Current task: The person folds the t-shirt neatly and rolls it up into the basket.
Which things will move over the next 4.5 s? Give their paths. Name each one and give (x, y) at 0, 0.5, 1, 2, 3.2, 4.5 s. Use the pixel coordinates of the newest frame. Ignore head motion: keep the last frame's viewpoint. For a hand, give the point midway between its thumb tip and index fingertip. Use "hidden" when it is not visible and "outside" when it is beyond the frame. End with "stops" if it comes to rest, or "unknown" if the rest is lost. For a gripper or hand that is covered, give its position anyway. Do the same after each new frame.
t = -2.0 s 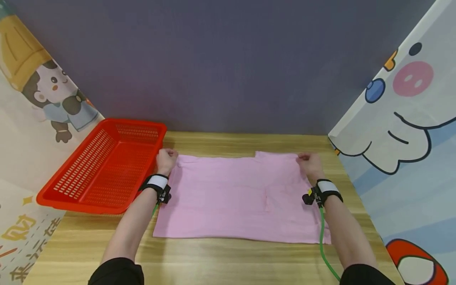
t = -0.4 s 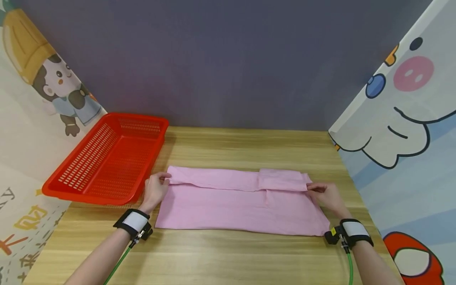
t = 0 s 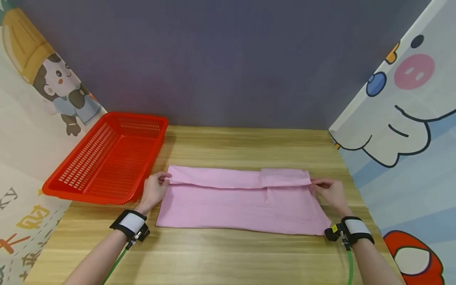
left hand: (168, 179) (185, 184) (183, 186) (208, 191) (206, 202) (223, 221)
right hand: (314, 185) (306, 167) (295, 162) (305, 178) (286, 188) (267, 159)

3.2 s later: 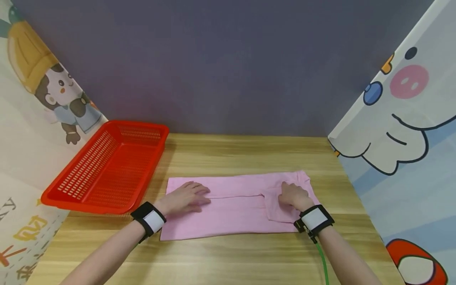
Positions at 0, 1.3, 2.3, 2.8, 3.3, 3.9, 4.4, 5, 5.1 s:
left hand: (207, 209) (224, 229) (238, 235) (251, 236) (226, 249) (215, 283) outside (233, 283) (232, 284)
right hand: (287, 195) (267, 166) (254, 164) (239, 161) (259, 196) (265, 250) (272, 283) outside outside

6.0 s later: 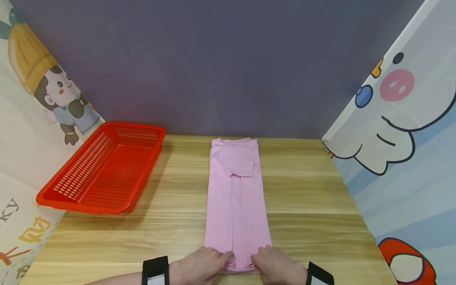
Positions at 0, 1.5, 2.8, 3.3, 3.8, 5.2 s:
left hand: (226, 270) (226, 268) (224, 260) (223, 260) (223, 259) (224, 264)
right hand: (265, 275) (250, 266) (250, 263) (249, 259) (246, 265) (246, 261)

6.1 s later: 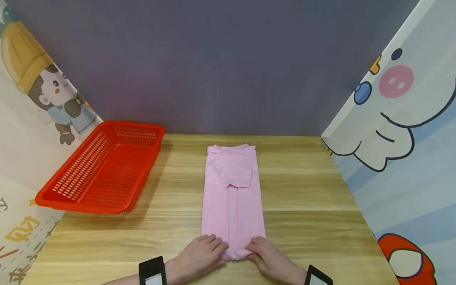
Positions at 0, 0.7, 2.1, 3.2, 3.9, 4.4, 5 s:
left hand: (228, 257) (225, 254) (224, 247) (224, 247) (220, 249) (221, 247) (224, 248)
right hand: (246, 259) (244, 258) (245, 250) (241, 251) (243, 250) (242, 251) (242, 244)

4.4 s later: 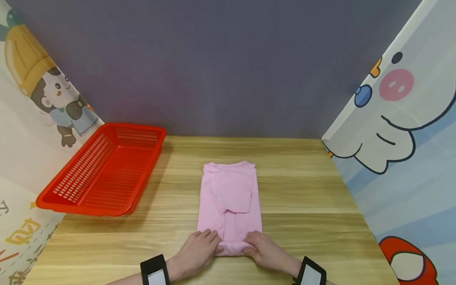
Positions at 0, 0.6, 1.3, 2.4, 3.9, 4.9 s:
left hand: (222, 250) (226, 251) (226, 246) (219, 239) (219, 236) (215, 229)
right hand: (244, 254) (243, 247) (240, 247) (242, 244) (239, 239) (239, 233)

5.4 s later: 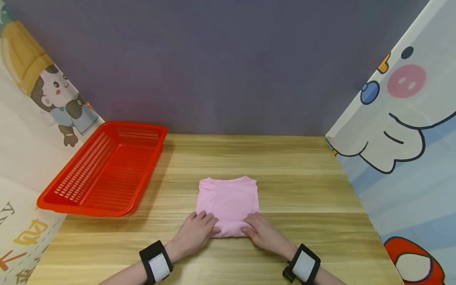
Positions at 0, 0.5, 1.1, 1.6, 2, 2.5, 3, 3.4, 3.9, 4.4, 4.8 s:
pink t-shirt: (228, 207) (226, 206) (225, 207) (227, 207) (227, 205) (226, 203) (226, 201) (225, 200) (226, 199) (226, 196) (225, 194)
left hand: (219, 229) (222, 225) (222, 226) (221, 224) (221, 218) (215, 217) (219, 213) (216, 208) (217, 206) (217, 199) (215, 197)
right hand: (242, 231) (241, 229) (240, 227) (240, 223) (240, 222) (238, 215) (239, 211) (237, 209) (239, 204) (237, 200) (235, 196)

